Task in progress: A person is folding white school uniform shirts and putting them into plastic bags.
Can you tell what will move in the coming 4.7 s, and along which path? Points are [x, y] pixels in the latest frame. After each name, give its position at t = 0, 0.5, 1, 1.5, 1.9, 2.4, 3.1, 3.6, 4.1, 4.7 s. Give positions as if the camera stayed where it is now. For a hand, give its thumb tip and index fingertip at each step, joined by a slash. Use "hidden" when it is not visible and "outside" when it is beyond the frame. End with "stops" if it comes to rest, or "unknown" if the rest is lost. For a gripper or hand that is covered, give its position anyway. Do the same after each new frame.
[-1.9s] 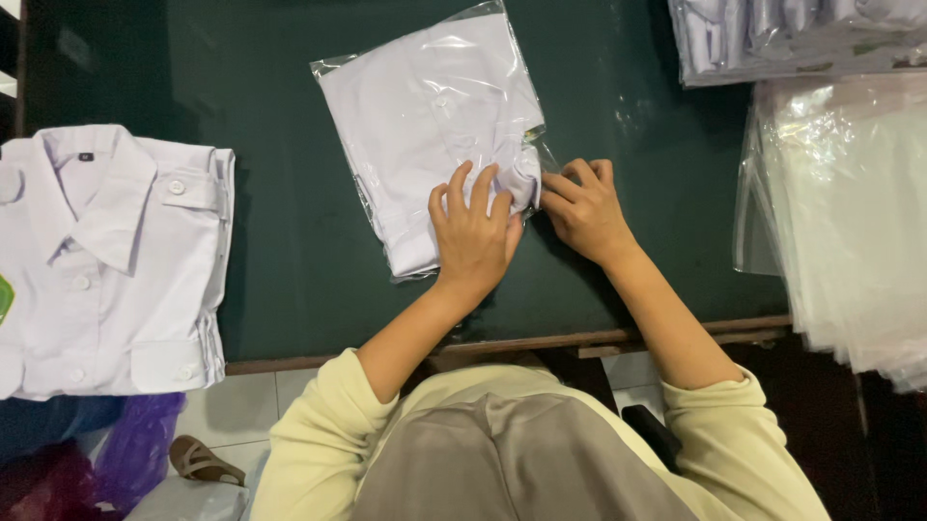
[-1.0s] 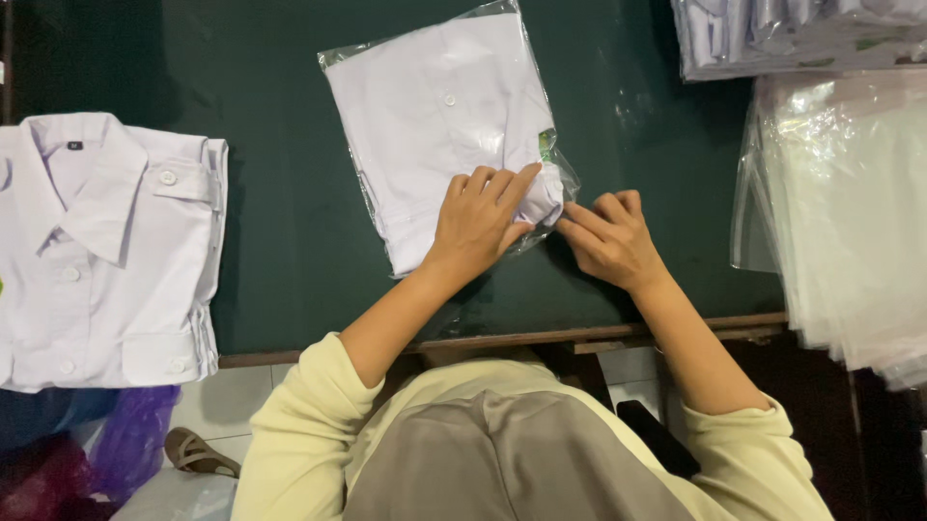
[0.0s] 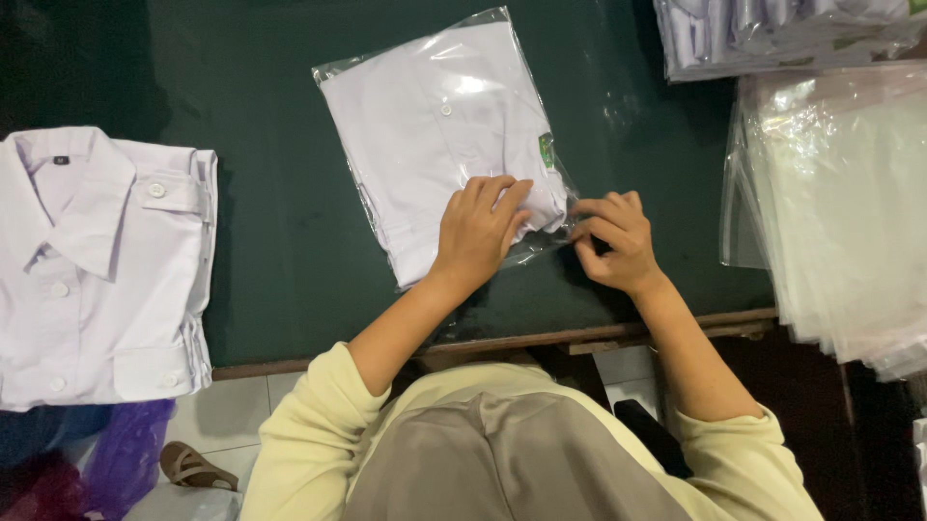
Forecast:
white shirt in clear plastic bag: [440, 146] [447, 151] [450, 152] [459, 157] [451, 136] [452, 128] [453, 130] [454, 138] [455, 141] [453, 150]
left hand: [528, 220]/[528, 190] [519, 212]/[515, 215] [527, 214]/[522, 217] [542, 252]/[542, 210] [513, 213]/[526, 196] [462, 229]/[462, 213] [409, 275]/[414, 269] [414, 298]/[413, 289] [410, 294]/[402, 296] [394, 312]/[396, 308]
right hand: [581, 234]/[578, 250] [563, 241]/[584, 253] [591, 234]/[592, 227] [582, 243]/[619, 180] [560, 201]/[580, 184] [579, 207]/[588, 195] [569, 216]/[556, 217] [592, 241]/[568, 240] [585, 243]/[581, 251] [579, 267]/[584, 271]

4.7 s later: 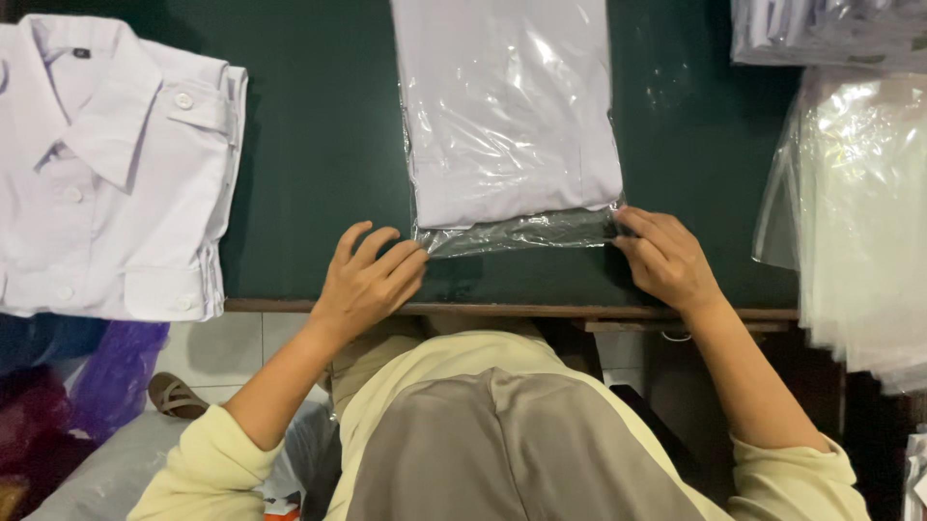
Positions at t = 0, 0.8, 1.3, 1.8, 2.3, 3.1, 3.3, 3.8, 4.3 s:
white shirt in clear plastic bag: [507, 101] [506, 149] [504, 149] [506, 146] [506, 144] [506, 143] [505, 144] [510, 147] [492, 241]
left hand: [421, 265]/[424, 261] [414, 257]/[406, 255] [416, 251]/[404, 254] [520, 239]/[527, 190] [522, 236]/[523, 184] [517, 230]/[520, 184] [492, 240]/[500, 197] [450, 309]/[456, 248] [411, 350]/[442, 343]
right hand: [617, 244]/[621, 248] [606, 249]/[608, 249] [608, 252]/[613, 242] [609, 247]/[610, 241] [527, 271]/[525, 221] [554, 251]/[540, 212] [566, 254]/[549, 220] [552, 308]/[558, 233] [584, 331]/[556, 333]

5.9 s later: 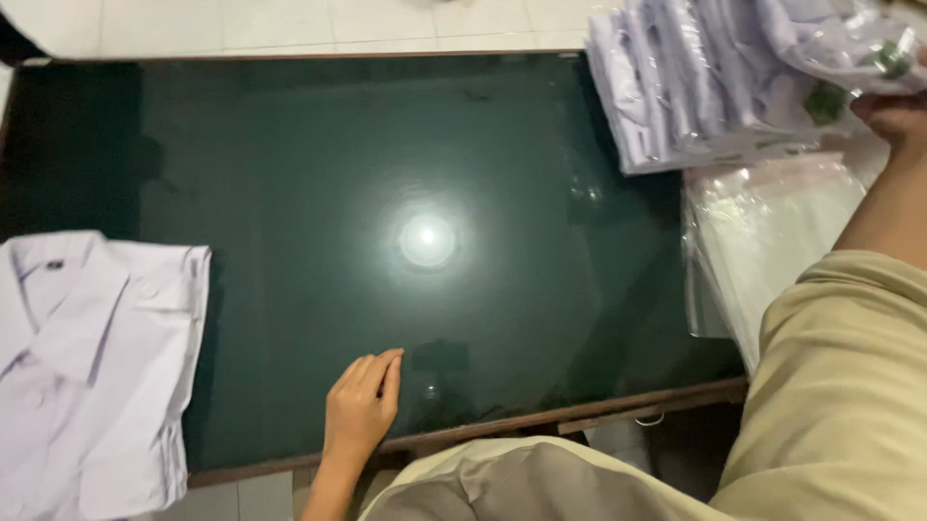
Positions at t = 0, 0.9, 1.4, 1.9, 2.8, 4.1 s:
white shirt in clear plastic bag: [840, 36] [807, 13] [807, 42] [865, 46] [923, 74] hidden
stack of bagged white shirts: [724, 87] [768, 69] [778, 66] [801, 57] [836, 49] [669, 97]
left hand: [399, 370]/[403, 362] [619, 82]/[623, 75] [682, 92]/[636, 82] [702, 99]/[653, 86] [746, 112]/[701, 86] [403, 379]/[419, 353]
right hand: [919, 62]/[924, 54] [923, 108]/[896, 97] [920, 109]/[915, 98] outside/[918, 85] outside [614, 136]/[624, 109]

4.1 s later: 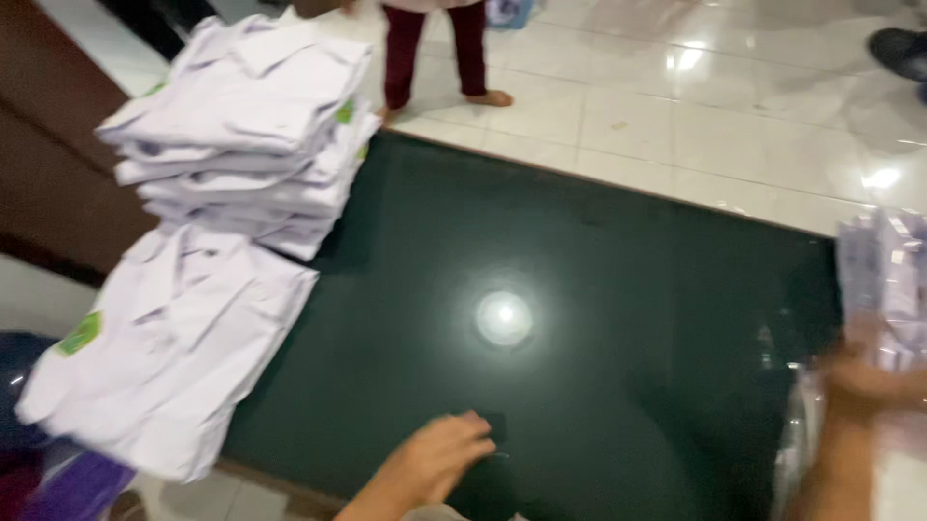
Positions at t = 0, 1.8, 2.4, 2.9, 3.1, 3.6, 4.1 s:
small stack of folded white shirts: [174, 344] [202, 55] [200, 63] [219, 57] [223, 57] [223, 74] [182, 104]
tall stack of folded white shirts: [249, 133] [249, 133] [249, 133] [256, 176] [267, 179] [256, 195] [220, 224]
left hand: [465, 468]/[492, 450] [136, 81]/[170, 94] [155, 83]/[184, 101] [164, 91]/[186, 123] [169, 93]/[188, 123] [142, 107]/[155, 135] [102, 140]/[130, 163]
right hand: [792, 306]/[816, 283] outside/[282, 2] [540, 113]/[547, 113] [277, 243]/[343, 187] [281, 260]/[332, 200] [289, 251]/[296, 244] [269, 208]/[279, 229]

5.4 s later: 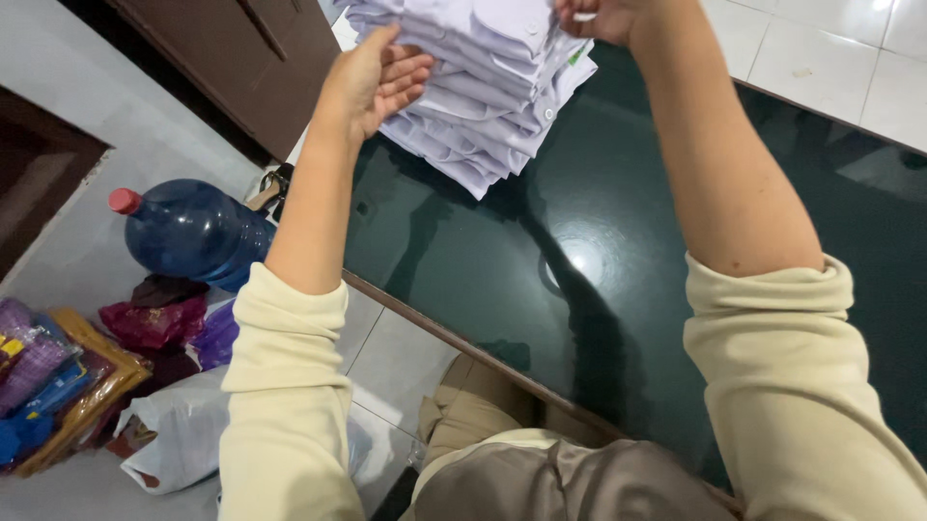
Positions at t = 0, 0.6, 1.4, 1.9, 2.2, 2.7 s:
small stack of folded white shirts: [471, 22] [461, 7] [480, 4] [479, 2] [478, 1] outside
left hand: [402, 37]/[423, 58] [409, 20]/[423, 26] outside/[424, 4] [411, 13]/[409, 33] [414, 9]/[415, 23] [456, 89]/[510, 77]
right hand: outside outside outside/[568, 21] outside/[567, 24] outside/[568, 27] outside

